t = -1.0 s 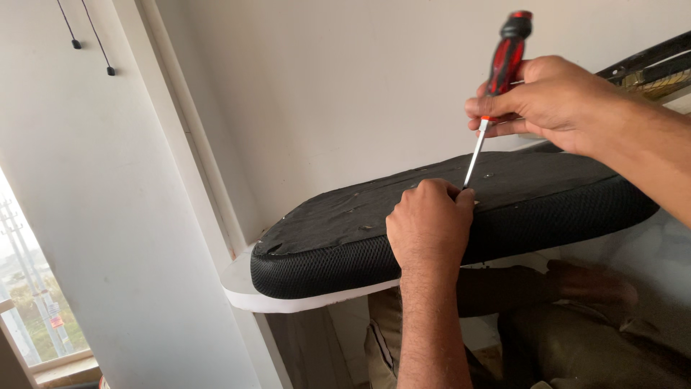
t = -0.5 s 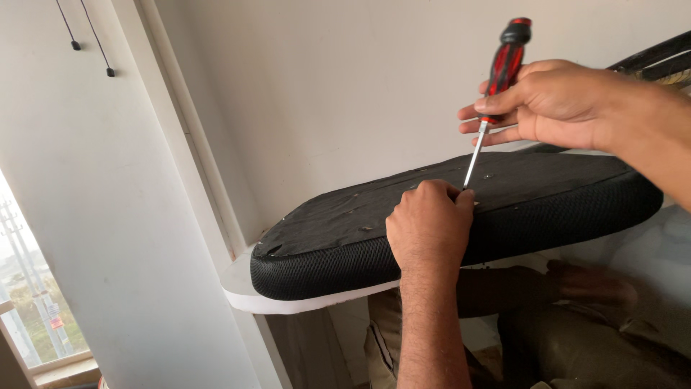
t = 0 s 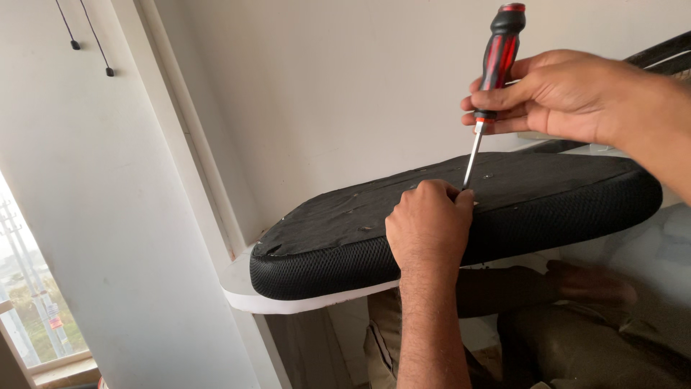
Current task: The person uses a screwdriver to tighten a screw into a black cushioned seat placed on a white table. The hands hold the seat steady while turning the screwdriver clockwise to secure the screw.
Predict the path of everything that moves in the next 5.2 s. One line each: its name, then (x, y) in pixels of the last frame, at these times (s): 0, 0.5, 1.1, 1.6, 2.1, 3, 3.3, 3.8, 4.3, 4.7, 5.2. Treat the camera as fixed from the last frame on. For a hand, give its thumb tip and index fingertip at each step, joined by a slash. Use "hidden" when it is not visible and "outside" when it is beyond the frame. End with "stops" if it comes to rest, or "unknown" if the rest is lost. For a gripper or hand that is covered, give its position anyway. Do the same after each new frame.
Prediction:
red and black screwdriver: (493, 78) (503, 84) (490, 78) (507, 87) (504, 83) (511, 87) (508, 83) (497, 85) (504, 81) (503, 82) (506, 89)
right hand: (479, 96)/(473, 98) (477, 104)/(480, 109) (478, 102)/(474, 102) (479, 102)/(477, 104) (488, 102)/(475, 100) (482, 106)/(480, 108) (487, 101)/(485, 107) (483, 102)/(473, 103) (488, 105)/(484, 109) stops

